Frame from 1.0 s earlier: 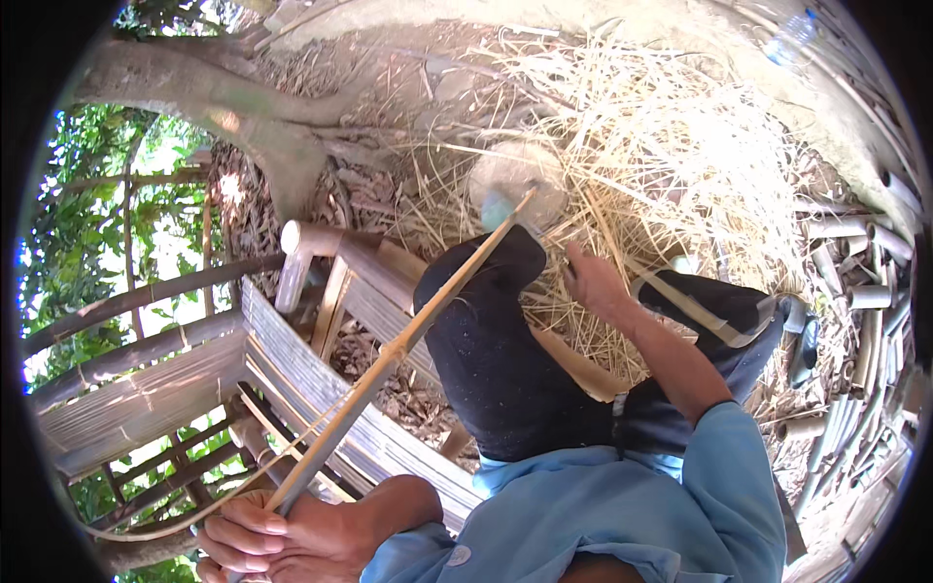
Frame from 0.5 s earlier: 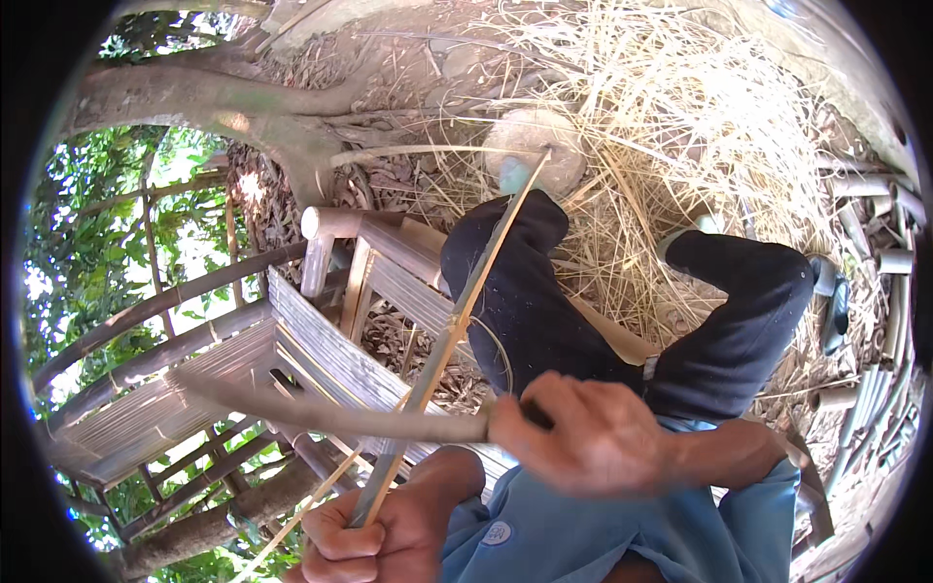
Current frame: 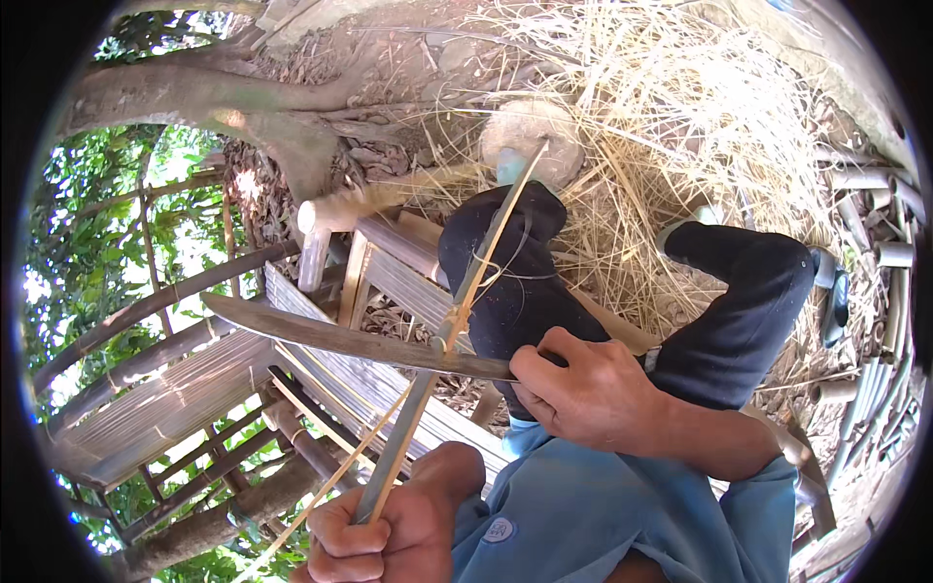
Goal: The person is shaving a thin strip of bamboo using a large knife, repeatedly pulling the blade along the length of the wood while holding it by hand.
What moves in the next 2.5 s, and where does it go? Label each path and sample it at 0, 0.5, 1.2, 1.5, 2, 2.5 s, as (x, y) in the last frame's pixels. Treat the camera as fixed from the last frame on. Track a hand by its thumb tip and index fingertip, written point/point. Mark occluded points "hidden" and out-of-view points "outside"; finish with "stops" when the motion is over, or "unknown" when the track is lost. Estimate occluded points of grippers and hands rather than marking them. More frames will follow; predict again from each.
long bamboo strip: (449, 329) (443, 320) (442, 314) (420, 327) (430, 314) (456, 333)
large knife: (382, 350) (400, 324) (567, 200) (576, 171) (433, 259) (413, 299)
right hand: (529, 399)/(518, 376) (528, 382)/(525, 365) (594, 215)/(592, 203) (601, 206)/(607, 195) (540, 333)/(560, 315) (535, 380)/(548, 358)

